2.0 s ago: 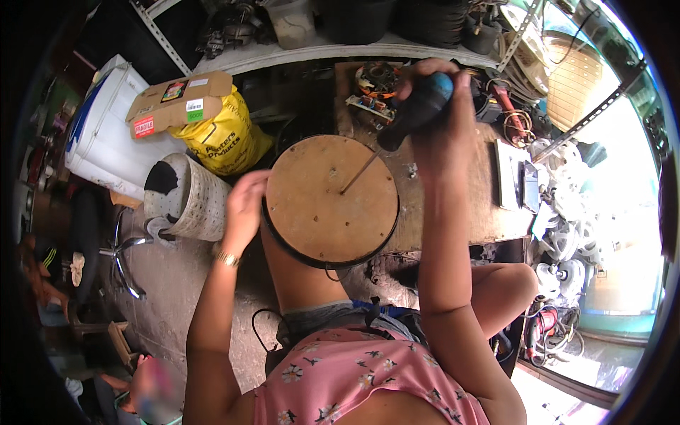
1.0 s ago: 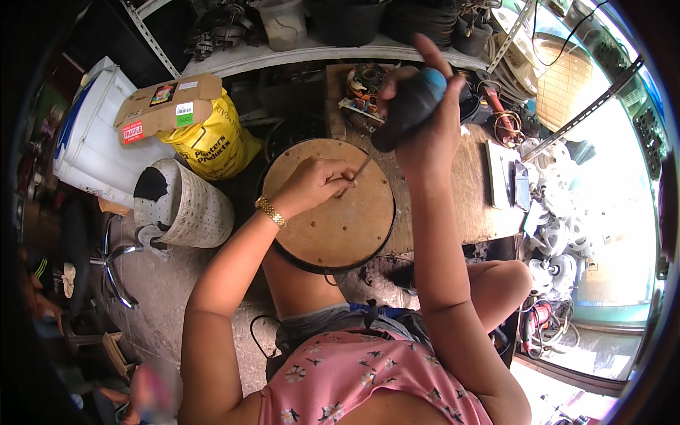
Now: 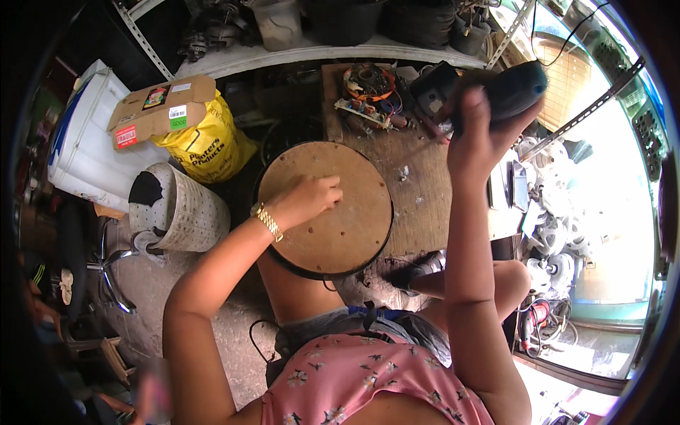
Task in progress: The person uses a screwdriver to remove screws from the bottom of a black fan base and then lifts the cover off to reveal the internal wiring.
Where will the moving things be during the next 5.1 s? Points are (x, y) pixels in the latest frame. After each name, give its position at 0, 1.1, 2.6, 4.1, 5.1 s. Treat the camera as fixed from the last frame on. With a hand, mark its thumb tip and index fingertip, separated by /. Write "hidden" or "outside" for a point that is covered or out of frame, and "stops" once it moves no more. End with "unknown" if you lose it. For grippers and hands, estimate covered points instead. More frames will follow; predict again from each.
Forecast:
black and blue screwdriver: (499, 99) (419, 199) (410, 200) (409, 196) (463, 227)
left hand: (330, 208)/(338, 198) (341, 207)/(338, 195) (344, 199)/(353, 205) (361, 231)/(356, 221) (352, 238)/(339, 228)
right hand: (472, 88)/(517, 72) (435, 169)/(490, 136) (492, 181)/(466, 127) (468, 161)/(458, 106) (552, 217)/(507, 180)

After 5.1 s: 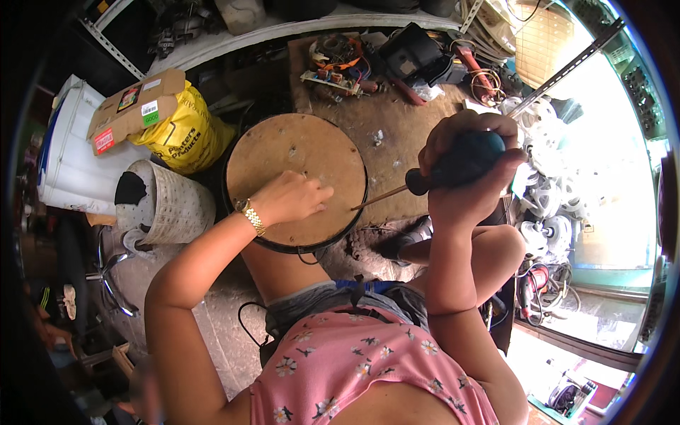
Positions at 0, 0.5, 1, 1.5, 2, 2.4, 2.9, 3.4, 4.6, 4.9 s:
black and blue screwdriver: (424, 178) (433, 174) (413, 170) (421, 154) (418, 146) (413, 141) (414, 135) (444, 124) (315, 86) (303, 79)
left hand: (326, 208)/(311, 199) (384, 125)/(375, 122) (351, 206)/(361, 181) (339, 215)/(355, 182) (355, 199)/(375, 172) (373, 196)/(389, 188) (379, 203)/(381, 191) (356, 210)/(354, 202) (357, 206)/(356, 201) (352, 213)/(345, 213)
right hand: (532, 160)/(473, 121) (490, 162)/(488, 125) (476, 161)/(476, 134) (502, 132)/(490, 94) (508, 106)/(478, 80) (496, 103)/(465, 58) (491, 92)/(469, 55) (538, 82)/(489, 40) (348, 21)/(351, 11) (319, 3)/(324, 4)

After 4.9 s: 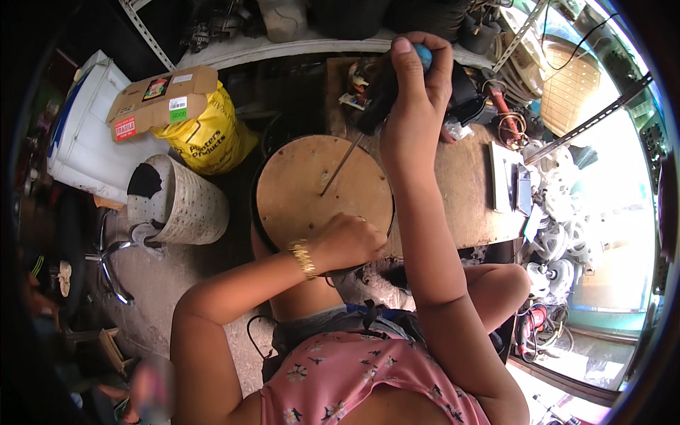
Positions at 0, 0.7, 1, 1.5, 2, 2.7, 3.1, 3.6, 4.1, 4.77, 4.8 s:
black and blue screwdriver: (371, 121) (360, 121) (367, 128) (371, 135) (370, 128) (368, 126) (399, 156) (365, 182) (360, 182) (373, 207) (366, 212)
left hand: (378, 246)/(371, 245) (295, 166)/(302, 162) (322, 152)/(332, 145) (298, 163)/(315, 147) (337, 183)/(342, 177) (337, 187)/(338, 172) (320, 196)/(320, 189) (331, 191)/(317, 191) (299, 189)/(303, 192) (294, 193)/(308, 190) (289, 188)/(305, 184)
right hand: (401, 43)/(403, 45) (427, 35)/(374, 37) (422, 60)/(405, 43) (409, 63)/(412, 49) (395, 65)/(411, 44) (395, 59)/(419, 27) (522, 85)/(457, 58) (487, 116)/(408, 95) (405, 108)/(427, 86) (508, 152)/(425, 140) (508, 160)/(420, 145)

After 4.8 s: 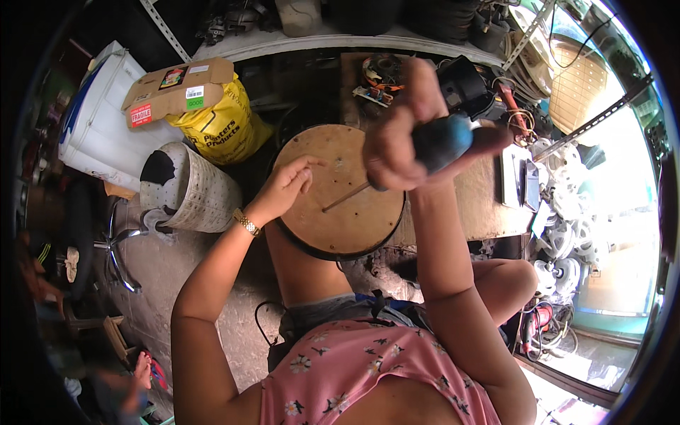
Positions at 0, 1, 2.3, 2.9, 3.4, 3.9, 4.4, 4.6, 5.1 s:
black and blue screwdriver: (387, 176) (331, 163) (340, 157) (347, 154) (390, 63) (310, 58) (294, 66) (283, 69) (308, 51)
left hand: (308, 172)/(323, 169) (287, 154)/(287, 150) (336, 200)/(342, 193) (347, 203)/(331, 197) (335, 215)/(326, 209) (334, 220)/(336, 202) (306, 143)/(307, 153) (263, 133)/(271, 135) (303, 155)/(304, 146)
right hand: (513, 134)/(435, 117) (467, 149)/(415, 79) (432, 82)/(368, 35) (359, 126)/(407, 66) outside outside outside/(302, 2) (304, 2)/(282, 6) outside

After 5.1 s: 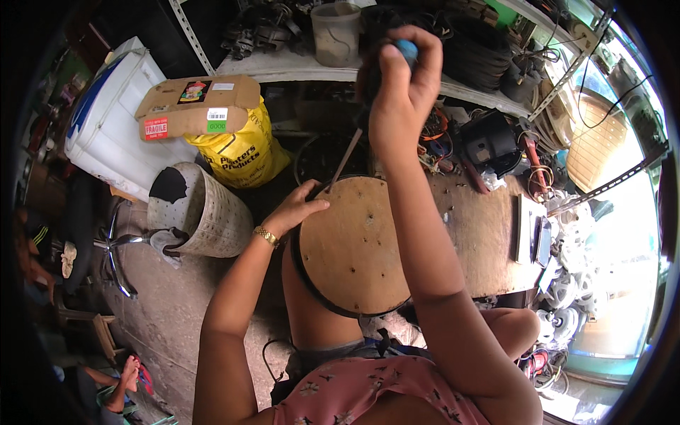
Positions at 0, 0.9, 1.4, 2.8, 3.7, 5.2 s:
black and blue screwdriver: (368, 115) (355, 106) (369, 110) (371, 111) (375, 115) (447, 128)
left hand: (329, 204)/(328, 192) (328, 197)/(327, 172) (334, 164)/(346, 158) (339, 166)/(339, 157) (340, 175)/(329, 174) (379, 188)/(359, 179)
right hand: (388, 46)/(393, 38) (383, 27)/(370, 27) (399, 35)/(393, 34) (385, 34)/(392, 30) (431, 41)/(383, 22) (482, 84)/(474, 72)

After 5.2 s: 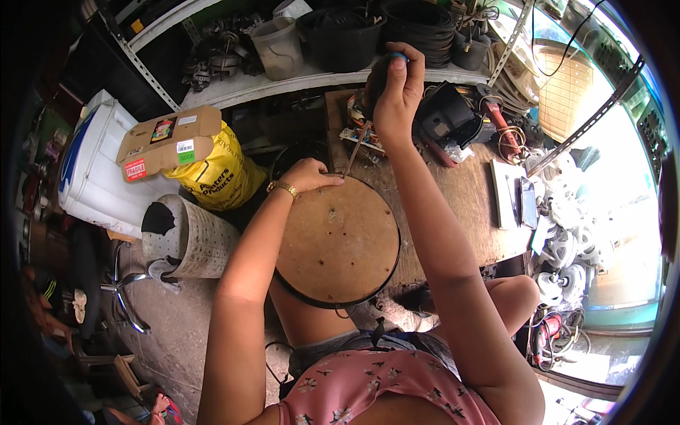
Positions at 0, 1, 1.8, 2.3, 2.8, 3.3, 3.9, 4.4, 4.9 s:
black and blue screwdriver: (371, 110) (379, 107) (376, 105) (369, 104) (370, 105) (377, 106) (372, 101) (371, 100) (452, 116)
left hand: (341, 184)/(323, 179) (341, 191)/(325, 173) (343, 194)/(327, 173) (342, 195)/(330, 172) (357, 154)/(365, 145) (359, 152)/(356, 151) (360, 153)/(363, 151) (361, 162)/(352, 158) (344, 179)/(339, 174)
right hand: (394, 59)/(386, 50) (406, 50)/(395, 49) (395, 46)/(397, 46) (395, 45)/(387, 43) (397, 44)/(384, 48) (396, 50)/(396, 47) (409, 44)/(381, 45) (396, 47)/(383, 39) (517, 70)/(497, 54)

